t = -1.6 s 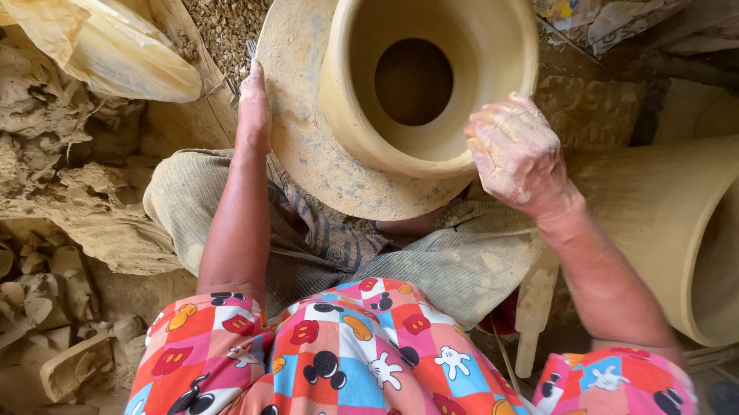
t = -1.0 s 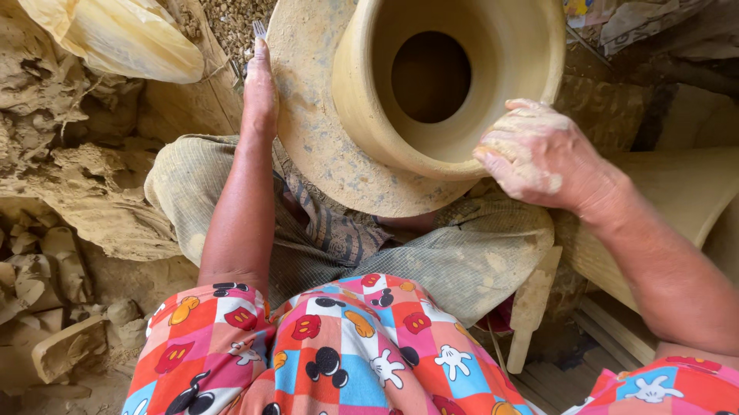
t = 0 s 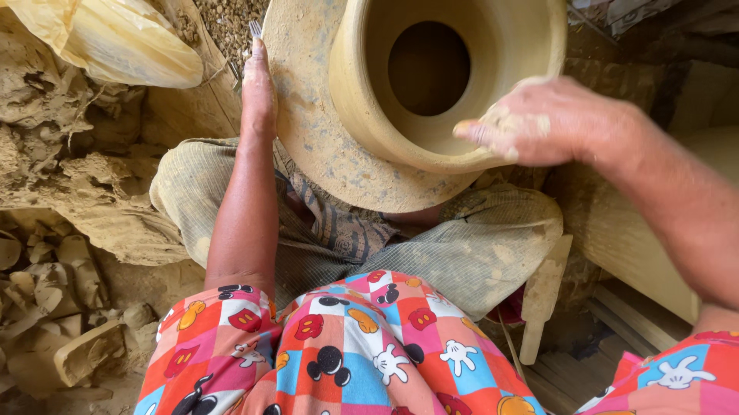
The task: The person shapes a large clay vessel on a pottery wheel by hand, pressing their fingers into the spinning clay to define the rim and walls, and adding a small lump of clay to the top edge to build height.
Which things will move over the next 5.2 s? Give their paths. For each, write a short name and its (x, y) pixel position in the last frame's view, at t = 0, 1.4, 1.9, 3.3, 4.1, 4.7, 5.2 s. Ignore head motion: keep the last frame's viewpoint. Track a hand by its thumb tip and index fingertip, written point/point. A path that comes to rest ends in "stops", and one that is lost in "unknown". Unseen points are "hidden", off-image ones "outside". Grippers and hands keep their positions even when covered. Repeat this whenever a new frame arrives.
large clay vessel: (445, 69) (424, 49) (426, 59) (443, 16) (429, 27) (430, 21) (416, 33)
round pottery wheel: (388, 89) (387, 68) (381, 69) (404, 52) (402, 56) (401, 52) (384, 50)
left hand: (255, 46)/(254, 47) (271, 93)/(274, 95) (275, 113)/(275, 110) (287, 9)/(274, 6) (290, 6)/(278, 3) (287, 16)/(277, 13) (274, 40)/(261, 35)
right hand: (470, 134)/(482, 141) (462, 170)/(465, 111) (475, 157)/(493, 97) (355, 116)/(345, 51) (389, 201)/(372, 142) (380, 158)/(344, 83) (322, 54)/(319, 32)

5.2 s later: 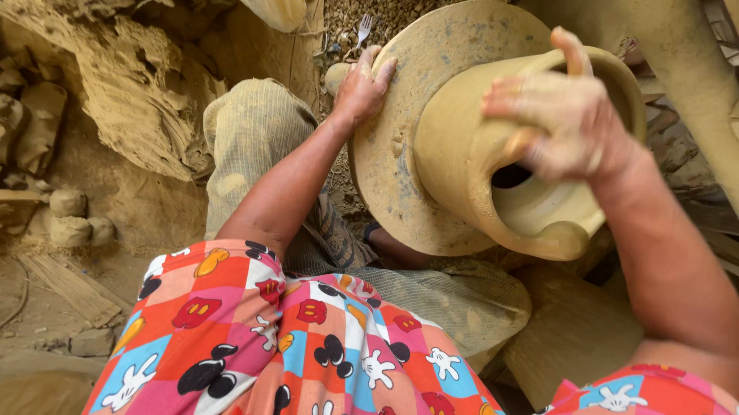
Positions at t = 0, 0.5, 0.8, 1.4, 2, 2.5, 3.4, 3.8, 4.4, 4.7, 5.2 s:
large clay vessel: (529, 150) (512, 151) (516, 144) (518, 146) (536, 158) (525, 174) (503, 173) (504, 174) (505, 172) (504, 172) (514, 176)
round pottery wheel: (468, 129) (458, 137) (458, 137) (459, 134) (464, 147) (462, 153) (446, 148) (443, 146) (442, 143) (438, 147) (443, 152)
left hand: (393, 60)/(378, 45) (395, 64)/(382, 52) (395, 62)/(378, 48) (391, 64)/(380, 51) (396, 71)/(382, 56) (373, 120)/(361, 107) (388, 52)/(367, 49) (371, 74)/(357, 71) (370, 63)/(358, 69) (375, 55)/(362, 57) (382, 59)/(371, 62)
right hand: (508, 140)/(492, 112) (486, 68)/(487, 82) (443, 241)/(471, 213) (446, 233)/(473, 198) (455, 236)/(480, 192) (495, 230)/(488, 211) (468, 263)/(556, 235) (484, 280)/(558, 241) (516, 279)/(577, 242) (540, 283)/(585, 234) (532, 284)/(551, 241)

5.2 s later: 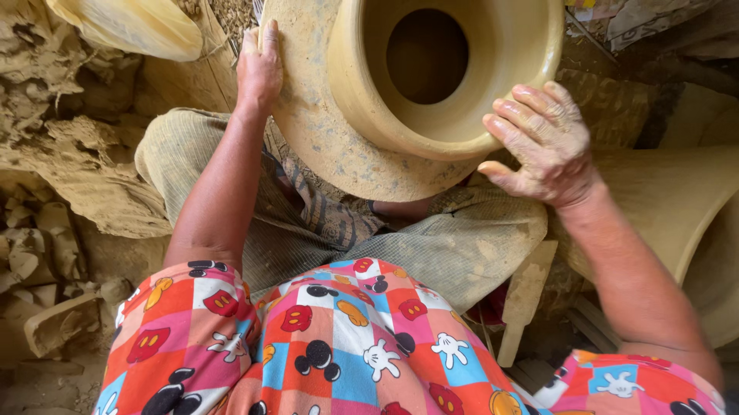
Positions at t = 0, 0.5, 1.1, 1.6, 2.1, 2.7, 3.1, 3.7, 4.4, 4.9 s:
large clay vessel: (442, 63) (443, 65) (436, 66) (432, 74) (429, 65) (426, 64) (427, 59) (430, 52) (417, 39) (428, 52)
round pottery wheel: (386, 81) (383, 75) (388, 76) (383, 81) (382, 76) (381, 71) (387, 68) (383, 63) (380, 58) (386, 63)
left hand: (268, 26)/(270, 34) (266, 9)/(262, 12) (267, 9)/(262, 12) (266, 16)/(262, 19) (262, 16)/(263, 21) (261, 20)/(259, 24) (264, 21)/(261, 27) (254, 25)/(258, 28) outside outside
right hand: (487, 166)/(497, 110) (503, 122)/(508, 92) (474, 172)/(505, 150) (503, 124)/(509, 125) (498, 165)/(505, 108) (476, 172)/(494, 120) (472, 171)/(490, 107) (483, 190)/(514, 122) (476, 197)/(503, 102) (435, 220)/(502, 129)

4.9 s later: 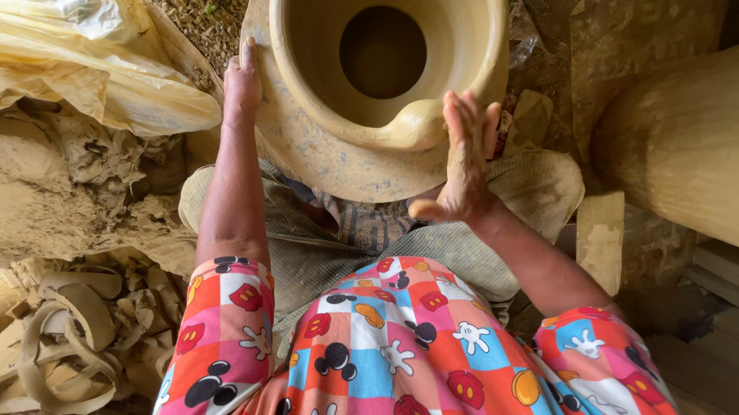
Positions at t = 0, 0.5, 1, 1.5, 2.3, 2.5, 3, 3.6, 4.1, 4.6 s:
large clay vessel: (387, 60) (393, 63) (393, 55) (389, 55) (407, 55) (410, 49) (402, 53) (394, 67) (393, 68) (387, 60)
left hand: (248, 39)/(238, 54) (253, 74)/(260, 86) (260, 99)/(257, 105) (269, 93)/(251, 95) (265, 57)/(259, 63) (267, 68)/(266, 71) (271, 93)/(266, 98) (253, 81)/(255, 85) (258, 102)/(266, 106) (258, 99)/(262, 105)
right hand: (416, 210)/(454, 107) (443, 151)/(495, 58) (409, 158)/(424, 90) (427, 89)/(439, 65) (372, 66)/(387, 109) (371, 74)/(417, 96) (374, 115)/(390, 110) (421, 158)/(432, 106) (459, 129)/(461, 67) (439, 156)/(438, 99)

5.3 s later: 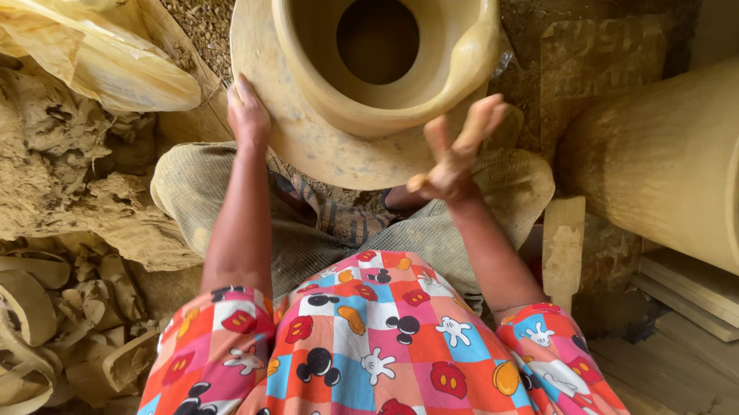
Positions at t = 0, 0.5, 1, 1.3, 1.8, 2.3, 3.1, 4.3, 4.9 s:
large clay vessel: (386, 51) (371, 44) (378, 42) (383, 41) (387, 35) (404, 40) (417, 52) (369, 121) (369, 121)
round pottery wheel: (359, 69) (355, 64) (362, 63) (367, 61) (363, 56) (374, 66) (372, 78) (334, 137) (334, 137)
left hand: (238, 75)/(249, 81) (225, 48)/(231, 55) (234, 43)/(238, 52) (239, 46)/(239, 57) (243, 70)/(260, 80) (259, 88)/(260, 93) (264, 70)/(262, 67) (181, 358)/(172, 373) (164, 342)/(156, 371)
right hand: (413, 187)/(436, 121) (435, 129)/(472, 38) (429, 144)/(454, 61) (465, 129)/(462, 51) (432, 156)/(481, 56) (414, 157)/(457, 87) (371, 144)/(411, 85) (346, 217)/(363, 179) (241, 268)/(252, 228)

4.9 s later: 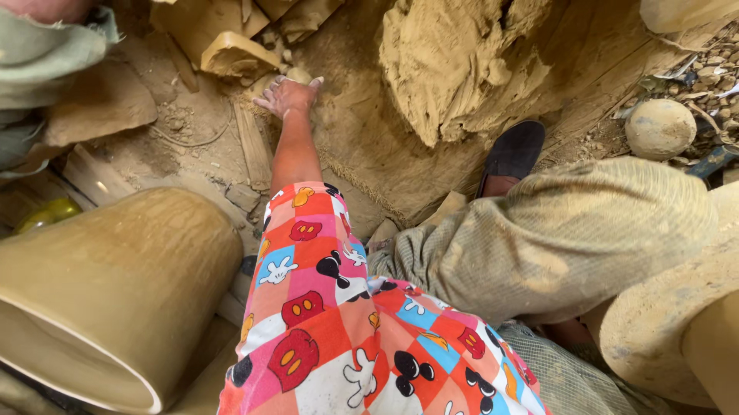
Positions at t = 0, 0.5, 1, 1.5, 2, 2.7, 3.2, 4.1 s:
small clay ball: (298, 76) (308, 79) (434, 158) outside outside outside outside outside
left hand: (322, 82)/(280, 80) (330, 89)/(303, 82) (430, 209)/(485, 198) outside outside outside outside outside
right hand: (513, 245)/(567, 241) (511, 234)/(567, 226) (580, 353)/(650, 329) outside outside outside outside outside

